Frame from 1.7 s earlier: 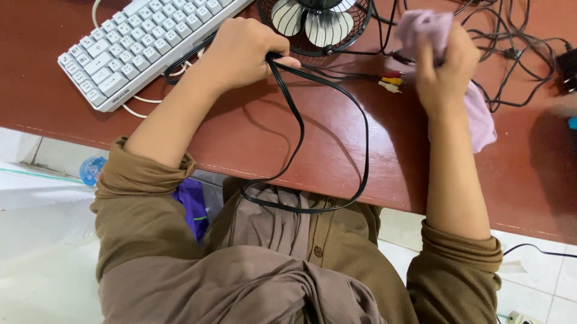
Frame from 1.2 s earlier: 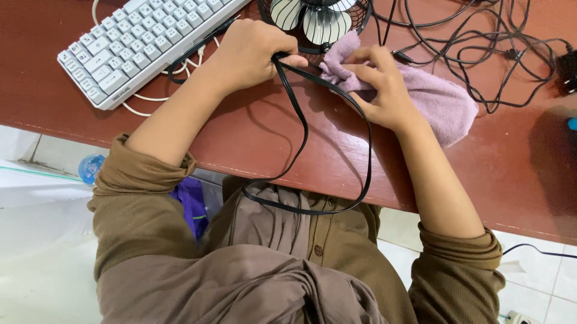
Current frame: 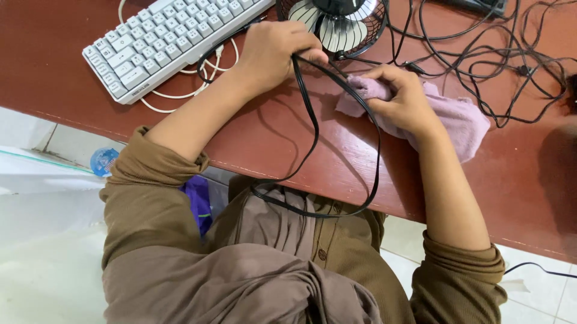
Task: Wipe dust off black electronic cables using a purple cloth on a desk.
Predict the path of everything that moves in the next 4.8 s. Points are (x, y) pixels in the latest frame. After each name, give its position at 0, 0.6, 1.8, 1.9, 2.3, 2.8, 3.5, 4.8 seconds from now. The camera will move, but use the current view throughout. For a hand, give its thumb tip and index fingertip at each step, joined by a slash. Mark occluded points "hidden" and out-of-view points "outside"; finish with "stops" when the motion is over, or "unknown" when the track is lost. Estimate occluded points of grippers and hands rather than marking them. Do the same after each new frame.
purple cloth: (444, 113) (441, 123) (446, 129) (447, 127) (424, 130) (427, 134) (434, 122) (449, 107)
black RCA cable with yellow, red and white plugs: (329, 73) (343, 102) (341, 109) (341, 103) (326, 77) (326, 75) (319, 69) (335, 87)
left hand: (327, 60)/(314, 50) (340, 96)/(334, 86) (336, 99)/(332, 90) (338, 95)/(329, 84) (323, 63)/(311, 55) (319, 58)/(309, 47) (313, 49)/(302, 40) (329, 76)/(318, 68)
right hand: (367, 101)/(363, 81) (349, 107)/(351, 88) (355, 110)/(350, 92) (357, 108)/(351, 90) (390, 102)/(382, 87) (398, 117)/(386, 92) (414, 71)/(417, 83) (389, 78)/(395, 62)

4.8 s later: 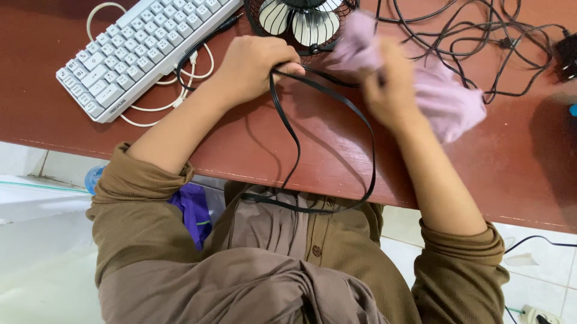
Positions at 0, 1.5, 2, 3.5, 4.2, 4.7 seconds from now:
purple cloth: (428, 90) (448, 100) (414, 103) (472, 101) (444, 96) (411, 114)
black RCA cable with yellow, red and white plugs: (311, 82) (303, 71) (303, 74) (308, 87) (303, 76) (303, 75)
left hand: (304, 72)/(293, 64) (296, 59)/(282, 48) (302, 63)/(284, 54) (297, 80)/(283, 71) (300, 59)/(287, 50) (297, 60)/(283, 52)
right hand: (365, 68)/(369, 50) (373, 47)/(384, 61) (400, 34)/(403, 60) (425, 25)/(425, 35) (350, 78)/(361, 70) (367, 61)/(376, 72)

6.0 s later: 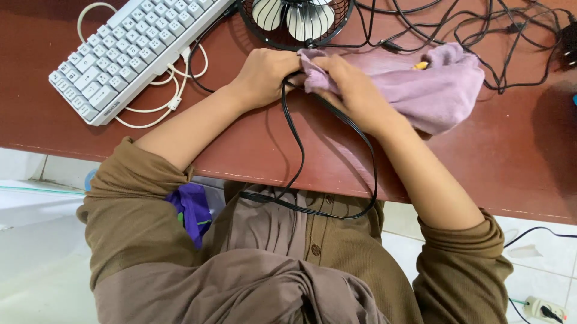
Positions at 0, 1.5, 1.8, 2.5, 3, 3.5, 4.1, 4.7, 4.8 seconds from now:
purple cloth: (415, 90) (448, 65) (457, 69) (479, 86) (498, 92) (502, 90) (490, 91) (484, 91) (484, 90)
black RCA cable with yellow, red and white plugs: (325, 101) (310, 103) stops
left hand: (306, 77)/(306, 67) (303, 83)/(274, 76) stops
right hand: (320, 90)/(319, 65) (492, 2)/(494, 28) (489, 4)/(494, 24) (406, 85)/(404, 67) (427, 77)/(431, 61) (419, 75)/(431, 62) (402, 116)/(409, 90) (401, 127)/(403, 95) (402, 123)/(403, 93)

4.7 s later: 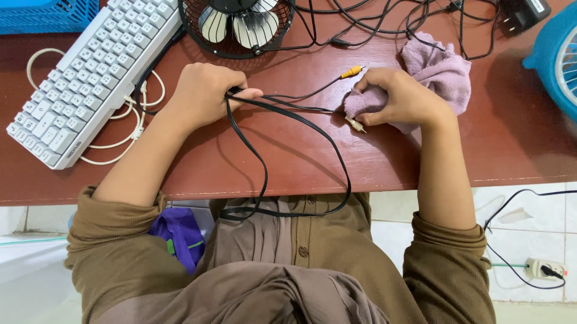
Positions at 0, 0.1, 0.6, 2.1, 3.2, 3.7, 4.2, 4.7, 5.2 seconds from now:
purple cloth: (433, 77) (432, 77) (451, 77) (439, 77) (442, 82) (435, 86) (426, 90) (426, 91) (421, 89)
right hand: (364, 122)/(361, 92) (364, 118)/(360, 89) (376, 76)/(385, 54) (383, 88)/(358, 82) (365, 96)/(364, 85) (353, 93)/(359, 74) (340, 106)/(336, 97) (351, 107)/(333, 98) (330, 115)/(322, 98)

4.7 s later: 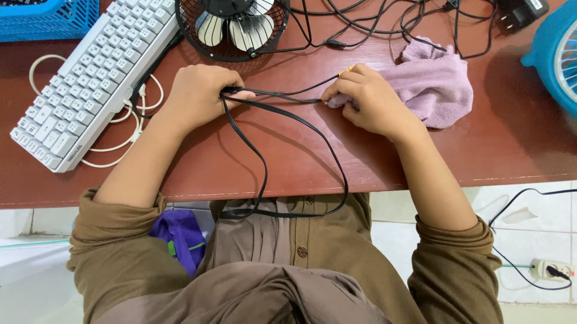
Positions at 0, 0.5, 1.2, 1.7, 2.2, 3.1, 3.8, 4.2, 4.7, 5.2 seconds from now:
purple cloth: (424, 88) (418, 87) (423, 87) (424, 85) (432, 83) (468, 85) (454, 84) (445, 88) stops
left hand: (255, 97)/(236, 90) (257, 96)/(239, 88) (250, 89)/(234, 77) (250, 92)/(233, 84) (251, 92)/(232, 83) (247, 92)/(234, 84) (249, 94)/(237, 86) (248, 94)/(235, 84) (244, 89)/(234, 83) (244, 87)/(239, 81)
right hand: (348, 106)/(330, 98) (328, 114)/(319, 97) (345, 111)/(335, 101) (350, 110)/(340, 103) (360, 108)/(352, 94) (394, 73)/(396, 58) (373, 68)/(368, 61) (353, 74)/(350, 68) (373, 73)/(370, 67) (364, 81)/(360, 70)

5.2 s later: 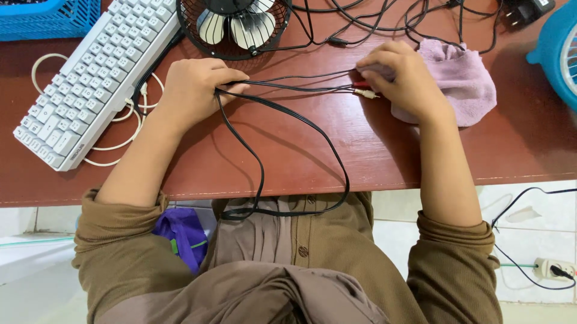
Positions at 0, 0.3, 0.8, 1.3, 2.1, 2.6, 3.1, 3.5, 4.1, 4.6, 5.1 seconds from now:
purple cloth: (453, 83) (457, 82) (437, 87) (445, 85) (468, 82) (452, 88) (462, 88) (450, 89) (462, 87) (451, 90) (459, 87)
left hand: (246, 85)/(241, 79) (246, 85)/(238, 80) (247, 88)/(234, 82) (250, 90)/(237, 84) (249, 90)/(237, 84) (252, 91)/(240, 85) (251, 91)/(239, 85) (249, 91)/(239, 84) (252, 93)/(240, 87) (255, 95)/(241, 90) (259, 113)/(257, 54)
right hand: (367, 79)/(363, 67) (377, 63)/(375, 55) (340, 105)/(335, 90) (356, 94)/(352, 84) (392, 76)/(389, 70) (354, 88)/(355, 80) (372, 73)/(381, 68) (349, 91)/(352, 82) (369, 85)/(374, 77) (350, 92)/(352, 80) (372, 61)/(378, 55)

